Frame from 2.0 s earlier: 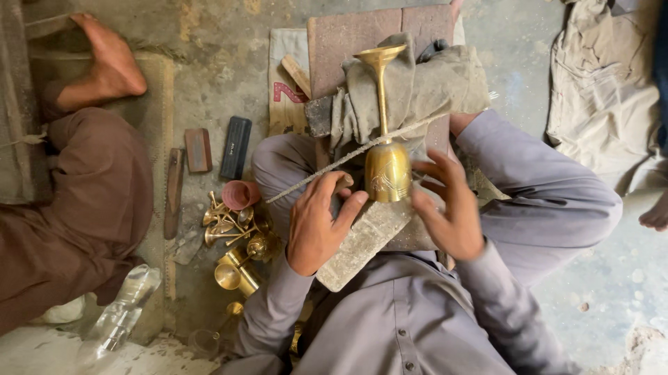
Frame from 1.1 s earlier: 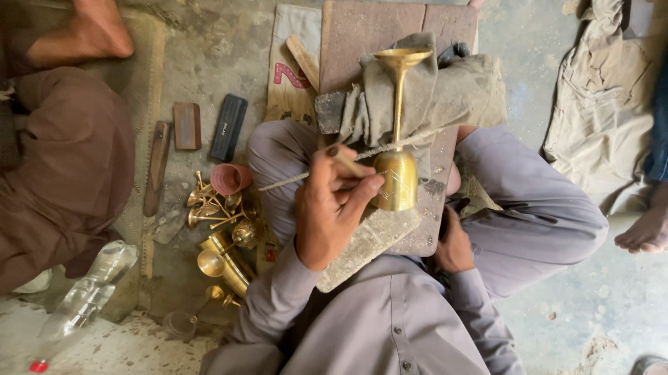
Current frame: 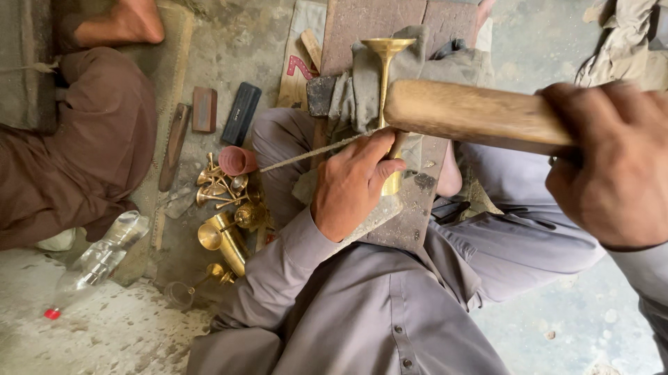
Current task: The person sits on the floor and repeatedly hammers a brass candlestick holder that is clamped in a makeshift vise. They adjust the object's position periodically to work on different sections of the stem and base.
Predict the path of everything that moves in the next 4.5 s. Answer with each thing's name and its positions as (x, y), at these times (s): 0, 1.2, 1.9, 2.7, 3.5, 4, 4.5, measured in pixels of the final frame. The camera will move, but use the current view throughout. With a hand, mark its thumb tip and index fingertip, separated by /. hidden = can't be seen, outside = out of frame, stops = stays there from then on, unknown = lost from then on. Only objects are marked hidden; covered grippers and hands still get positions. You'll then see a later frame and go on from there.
small metal chisel: (398, 144) hidden (405, 152) (419, 162) (407, 156) (421, 164) (442, 214)
wooden mallet stick: (501, 119) (478, 210) (571, 135) (517, 176) (548, 209) (553, 186) (483, 249)
left hand: (403, 164)/(393, 130) (393, 192)/(383, 170) (417, 173)/(405, 146) (415, 182)/(419, 154) (409, 181)/(402, 149) (416, 187)/(423, 156) (414, 203)/(434, 202)
right hand: (563, 148)/(554, 87) (545, 195)/(551, 147) (526, 210)/(583, 173) (566, 212)/(566, 172) (516, 243)/(551, 218) (546, 209)/(573, 175) (479, 270)/(503, 254)

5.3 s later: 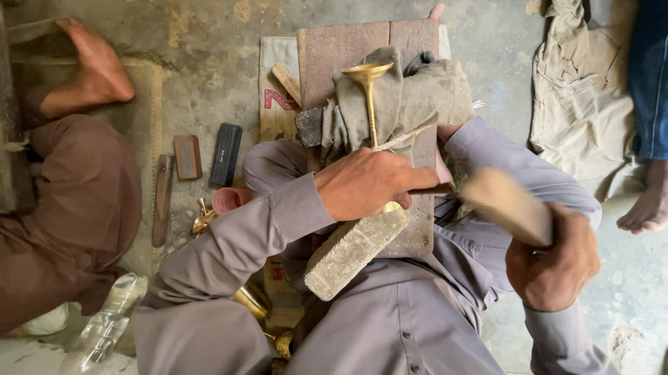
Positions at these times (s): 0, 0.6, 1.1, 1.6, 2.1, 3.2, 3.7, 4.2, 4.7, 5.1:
brass goblet: (374, 141) (374, 141) (374, 141) (374, 141) (374, 141) (374, 141) (374, 141) (374, 141) (369, 146) (371, 154)
small metal chisel: (430, 190) hidden hidden hidden hidden hidden hidden (350, 201) (356, 233) (357, 237)
wooden mallet stick: (511, 210) (457, 165) (418, 210) (456, 185) (494, 173) (556, 176) (509, 191) (503, 206) (396, 144) (410, 157)
pale stone block: (355, 252) (355, 252) (355, 252) (355, 252) (355, 252) (355, 252) (355, 252) (355, 252) (373, 226) (374, 220)
left hand: (411, 193)/(448, 175) (388, 193)/(376, 174) (368, 198)/(360, 185) (375, 199)/(363, 185) (398, 189)/(389, 168) (407, 197)/(423, 176) (406, 202)/(414, 177) (370, 213)/(360, 203) (370, 255)/(354, 224) (369, 258)/(354, 228)
right hand: (532, 230)/(552, 212) (520, 170)/(507, 135) (454, 185)/(451, 141) (478, 177)/(488, 150) (562, 197)/(546, 158) (534, 193)/(550, 169) (555, 210)/(547, 180) (484, 236)/(516, 213) (372, 194)/(404, 167) (370, 201)/(394, 162)

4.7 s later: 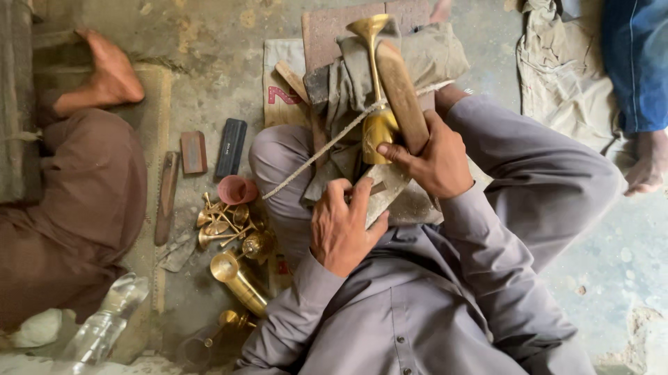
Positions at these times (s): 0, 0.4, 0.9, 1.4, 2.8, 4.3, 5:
brass goblet: (378, 104) (381, 107) (378, 103) (377, 106) (401, 98) stops
small metal chisel: (369, 190) (371, 192) (370, 193) (331, 99) (322, 142) hidden (465, 147)
wooden mallet stick: (403, 99) (418, 106) (414, 104) (412, 113) (490, 202) (512, 100) (497, 183)
pale stone block: (384, 190) (383, 191) (382, 188) (378, 211) stops
left hand: (384, 214)/(368, 178) (384, 215)/(368, 182) (384, 217)/(367, 184) (335, 119)/(330, 67) (338, 147)/(331, 143) (420, 143)/(406, 125) (447, 149)/(463, 140)
right hand: (383, 149)/(411, 125) (382, 151)/(402, 117) (387, 152)/(405, 115) (384, 155)/(408, 127) (476, 225)/(503, 231) (563, 110)/(553, 59) (510, 198)/(524, 180)

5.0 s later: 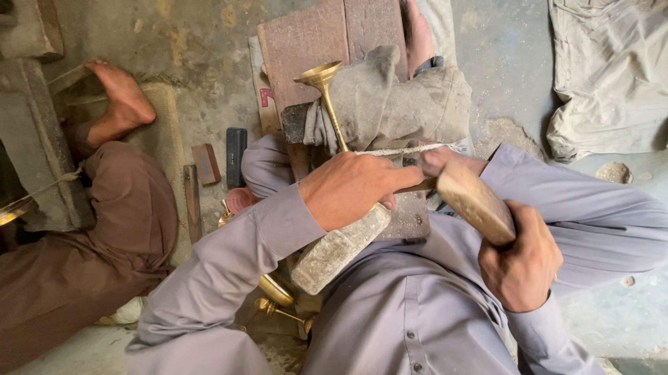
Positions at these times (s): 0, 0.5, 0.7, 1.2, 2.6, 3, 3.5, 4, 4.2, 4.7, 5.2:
small metal chisel: (417, 185) (399, 168) (414, 173) (383, 166) hidden hidden (328, 185) (320, 181) (317, 180) (310, 177) (327, 190)
wooden mallet stick: (478, 206) (523, 201) (564, 194) (507, 147) (424, 163) (453, 156) (460, 160) (406, 171) (441, 169) (497, 153) (461, 152)
left hand: (397, 189)/(415, 178) (391, 190)/(398, 157) (389, 186)/(413, 161) (372, 188)/(378, 157) (355, 194)/(350, 182) (368, 189)/(355, 167) (349, 181)/(332, 168) (353, 202)/(340, 185) (362, 205)/(349, 186) (326, 187)/(314, 158) (343, 203)/(337, 178)
right hand: (493, 225)/(509, 205) (513, 225)/(533, 211) (510, 221)/(539, 199) (511, 189)/(513, 156) (482, 159)/(471, 117) (492, 158)/(484, 132) (514, 177)/(506, 134) (474, 170)/(449, 141) (494, 174)/(482, 146) (533, 189)/(543, 143) (520, 186)/(513, 134)

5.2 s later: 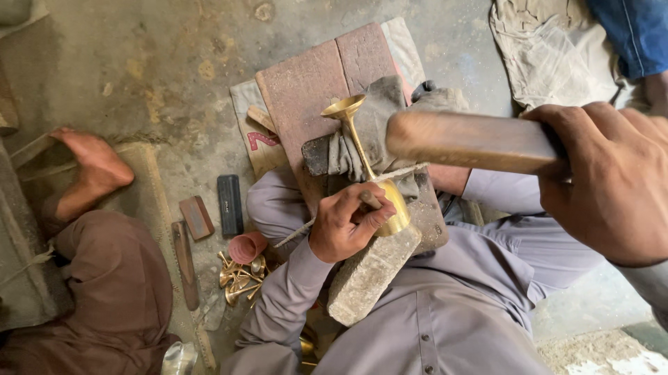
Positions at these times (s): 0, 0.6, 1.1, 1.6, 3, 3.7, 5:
brass goblet: (372, 177) (370, 173) (383, 160) (384, 152) stops
small metal chisel: (372, 202) (357, 216) (359, 198) (331, 217) (405, 180) (399, 172) (394, 182)
wooden mallet stick: (496, 144) (458, 236) (481, 233) (481, 233) (538, 151) (533, 126) (534, 152)
left hand: (391, 212)/(380, 189) (386, 230)/(363, 208) (389, 210)/(375, 199) (335, 218)/(332, 207) (412, 193)/(411, 163) (408, 188)/(406, 161) (405, 199)/(405, 172)
right hand: (560, 163)/(547, 119) (419, 257)/(417, 231) (393, 240)/(396, 217) (475, 213)/(489, 198) (546, 200)/(562, 150) (556, 144)/(553, 92) (552, 163)/(530, 122)

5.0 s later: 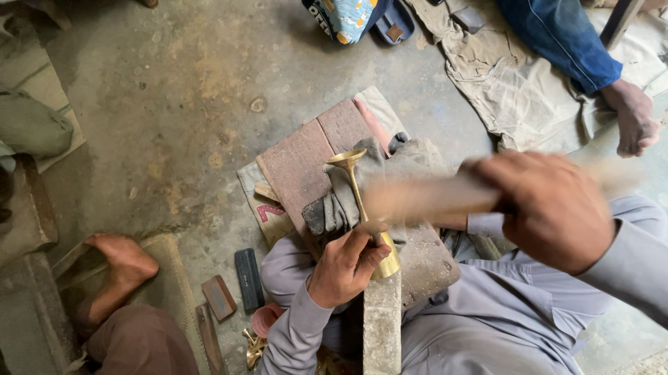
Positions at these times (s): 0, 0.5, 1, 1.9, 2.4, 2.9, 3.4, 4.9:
small metal chisel: (376, 236) (377, 236) (377, 237) (377, 238) hidden hidden hidden (418, 219)
wooden mallet stick: (480, 193) (467, 178) (479, 197) (450, 211) (477, 214) (471, 220) (461, 219) (555, 166)
left hand: (388, 249)/(384, 226) (385, 249)/(382, 224) (388, 247)/(383, 231) (382, 253)/(381, 227) (385, 255)/(379, 228) (384, 259)/(383, 242) (382, 259)/(380, 231) (417, 237)/(418, 203)
right hand: (502, 199)/(472, 169) (510, 202)/(483, 157) (493, 186)/(480, 171) (481, 215)/(478, 181) (507, 215)/(476, 184) (498, 212)/(484, 191) (518, 232)/(499, 194) (508, 221)/(513, 199)

